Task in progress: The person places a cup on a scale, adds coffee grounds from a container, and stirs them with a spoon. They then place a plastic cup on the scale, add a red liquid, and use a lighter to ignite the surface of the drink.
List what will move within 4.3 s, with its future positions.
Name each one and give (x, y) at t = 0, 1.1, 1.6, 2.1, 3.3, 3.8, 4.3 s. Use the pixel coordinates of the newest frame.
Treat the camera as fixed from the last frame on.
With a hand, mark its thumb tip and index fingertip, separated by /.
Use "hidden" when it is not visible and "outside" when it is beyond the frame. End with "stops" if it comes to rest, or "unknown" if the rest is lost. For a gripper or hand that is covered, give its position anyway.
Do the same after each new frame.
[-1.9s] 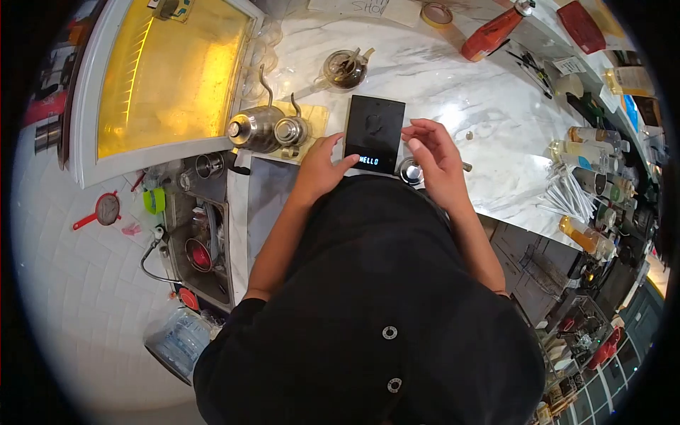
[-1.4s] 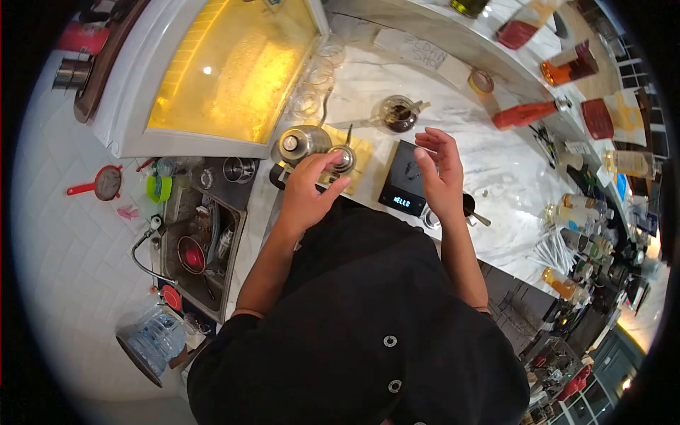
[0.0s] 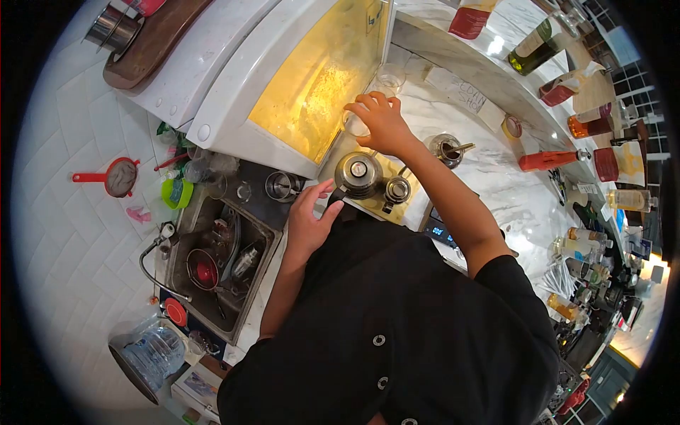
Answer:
clear drinking glass: (362, 118) (472, 205) (461, 206) stops
left hand: (340, 201)/(331, 178) (436, 219)/(437, 196) (434, 222)/(438, 199) (440, 232)/(442, 210) (293, 252)/(287, 238) (263, 253)/(258, 240) (269, 254)/(261, 239)
right hand: (364, 137)/(348, 107) (470, 219)/(487, 190) (458, 223)/(475, 191) (481, 225)/(505, 198) (340, 240)/(339, 213) (290, 196)/(299, 187) (295, 201)/(296, 210)

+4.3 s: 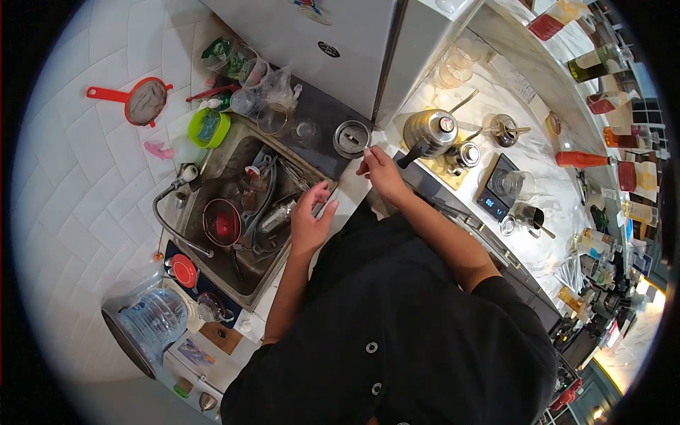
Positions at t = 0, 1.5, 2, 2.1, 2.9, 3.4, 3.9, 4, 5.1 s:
metal coffee dripper: (352, 139) (541, 201) (544, 194) (543, 191) (526, 184) stops
left hand: (336, 201)/(327, 183) (541, 199)/(543, 195) (550, 192)/(551, 185) (549, 193)/(550, 185) (532, 187)/(534, 172) (517, 194)/(520, 178) (508, 212)/(512, 196) (505, 216)/(508, 200) (461, 187)/(458, 172)
right hand: (366, 148)/(362, 159) (543, 218)/(534, 220) (544, 209)/(536, 212) (544, 206)/(535, 209) (535, 200)/(527, 204) (541, 204)/(536, 201) (548, 215)/(549, 206) (547, 218)/(547, 209) (504, 208)/(505, 202)

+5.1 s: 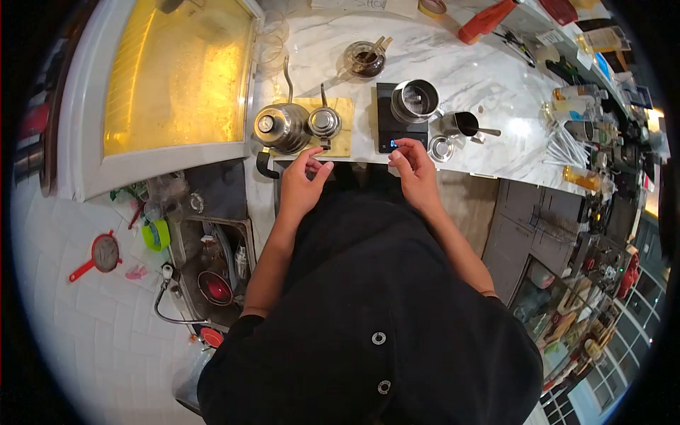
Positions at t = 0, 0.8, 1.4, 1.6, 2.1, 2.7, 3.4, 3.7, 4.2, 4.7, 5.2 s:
glass teapot of coffee grounds: (364, 60) (364, 60) (364, 60) (366, 60) (368, 60) (390, 44) (364, 82) (346, 102) (343, 116) (363, 104) (408, 87)
metal spoon: (375, 48) (375, 48) (375, 48) (375, 49) (373, 50) (403, 30) (392, 103) (364, 133) (357, 147) (383, 135) (430, 128)
left hand: (329, 162)/(321, 148) (329, 129)/(326, 110) (354, 68)/(338, 60) (355, 68)/(340, 68) (363, 78)/(350, 79) (376, 56)/(370, 61) (340, 115)/(330, 121) (317, 137)/(309, 140) (309, 149)/(301, 150) (331, 137)/(320, 133) (374, 123)/(359, 117)
right hand: (392, 150)/(394, 140) (410, 66)/(405, 57) (378, 37)/(386, 31) (373, 37)/(379, 34) (374, 45)/(375, 43) (410, 27)/(408, 25) (411, 131)/(412, 112) (384, 157)/(378, 144) (371, 171)/(368, 162) (400, 162)/(403, 149) (452, 153)/(465, 139)

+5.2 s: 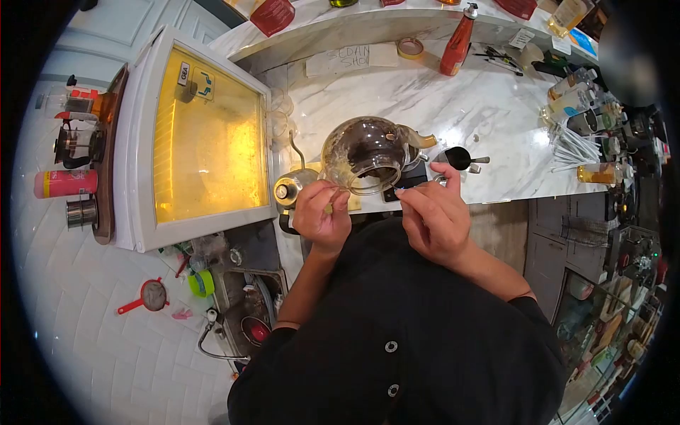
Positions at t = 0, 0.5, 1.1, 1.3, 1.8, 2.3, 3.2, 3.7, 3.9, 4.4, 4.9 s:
glass teapot of coffee grounds: (364, 153) (382, 156) (389, 132) (385, 127) (362, 129) (361, 133) (366, 134) (357, 138) (357, 139) (355, 138) (370, 140)
metal spoon: (387, 184) (409, 184) (419, 143) (419, 138) (439, 137) (422, 150) (380, 146) stops
left hand: (344, 188)/(332, 185) (366, 190)/(353, 188) (373, 165)/(363, 164) (369, 158)/(360, 157) (348, 161)/(342, 161) (346, 163)/(340, 161) (348, 163)/(343, 161) (341, 167)/(336, 166) (342, 167)/(336, 165) (341, 167)/(336, 165) (355, 171)/(346, 170)
right hand: (404, 201)/(399, 191) (430, 186)/(428, 179) (439, 135)/(428, 130) (439, 129)/(429, 124) (465, 134)/(456, 129) (431, 149)/(426, 140) (417, 143)/(416, 121) (406, 152)/(406, 141) (407, 151)/(406, 143) (407, 146)/(406, 135) (399, 163)/(392, 147)

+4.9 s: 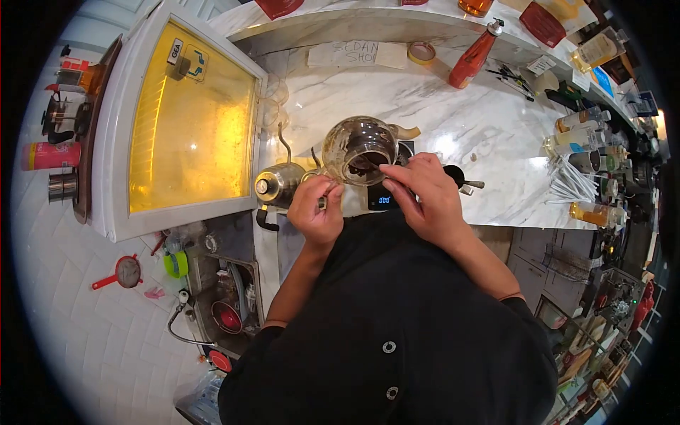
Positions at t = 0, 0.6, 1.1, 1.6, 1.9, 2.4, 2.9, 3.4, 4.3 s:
metal coffee dripper: (399, 157) (399, 157) (399, 157) (399, 157) (399, 157) (399, 157) (396, 161) (393, 160) (385, 155)
glass teapot of coffee grounds: (360, 150) (355, 141) (360, 139) (367, 140) (366, 136) (363, 130) (348, 121) (338, 134) (289, 168)
metal spoon: (374, 164) (380, 168) (387, 168) (396, 159) (400, 153) (345, 116) stops
left hand: (339, 181)/(330, 179) (335, 178)/(324, 174) (337, 175)/(327, 171) (347, 172)/(337, 170) (343, 166)/(336, 164) (341, 156)/(336, 156) (332, 144)/(335, 147) (321, 160)/(325, 163) (273, 200)/(279, 199)
right hand: (387, 184)/(382, 166) (400, 186)/(399, 174) (403, 187)/(400, 175) (415, 156)/(406, 151) (418, 153)/(410, 146) (426, 161)/(433, 132) (395, 193)/(420, 135) (390, 185)/(414, 131) (376, 176)/(414, 132)

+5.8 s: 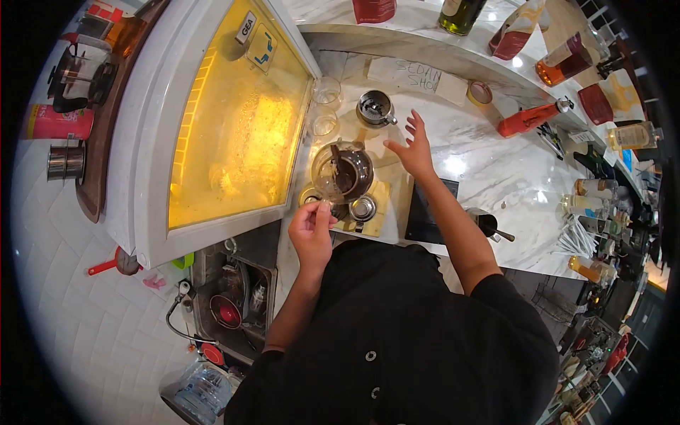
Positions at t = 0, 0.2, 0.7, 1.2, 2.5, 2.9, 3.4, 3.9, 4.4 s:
glass teapot of coffee grounds: (342, 171) (369, 163) (413, 148) (426, 135) (421, 132) stops
left hand: (322, 201)/(326, 203) (350, 189)/(351, 190) (400, 166)/(401, 172) (415, 142)/(413, 148) (410, 228)/(397, 218) (414, 222)/(403, 223) (411, 232)/(400, 227) (378, 276)/(371, 265) (366, 306)/(358, 298)
right hand: (384, 140)/(413, 109) (416, 158)/(436, 138) (462, 200)/(475, 186) (467, 217)/(480, 199) (465, 248)/(476, 230) (455, 264)/(467, 247) (451, 272)/(463, 255) (431, 273)/(439, 254) (422, 277)/(426, 257)

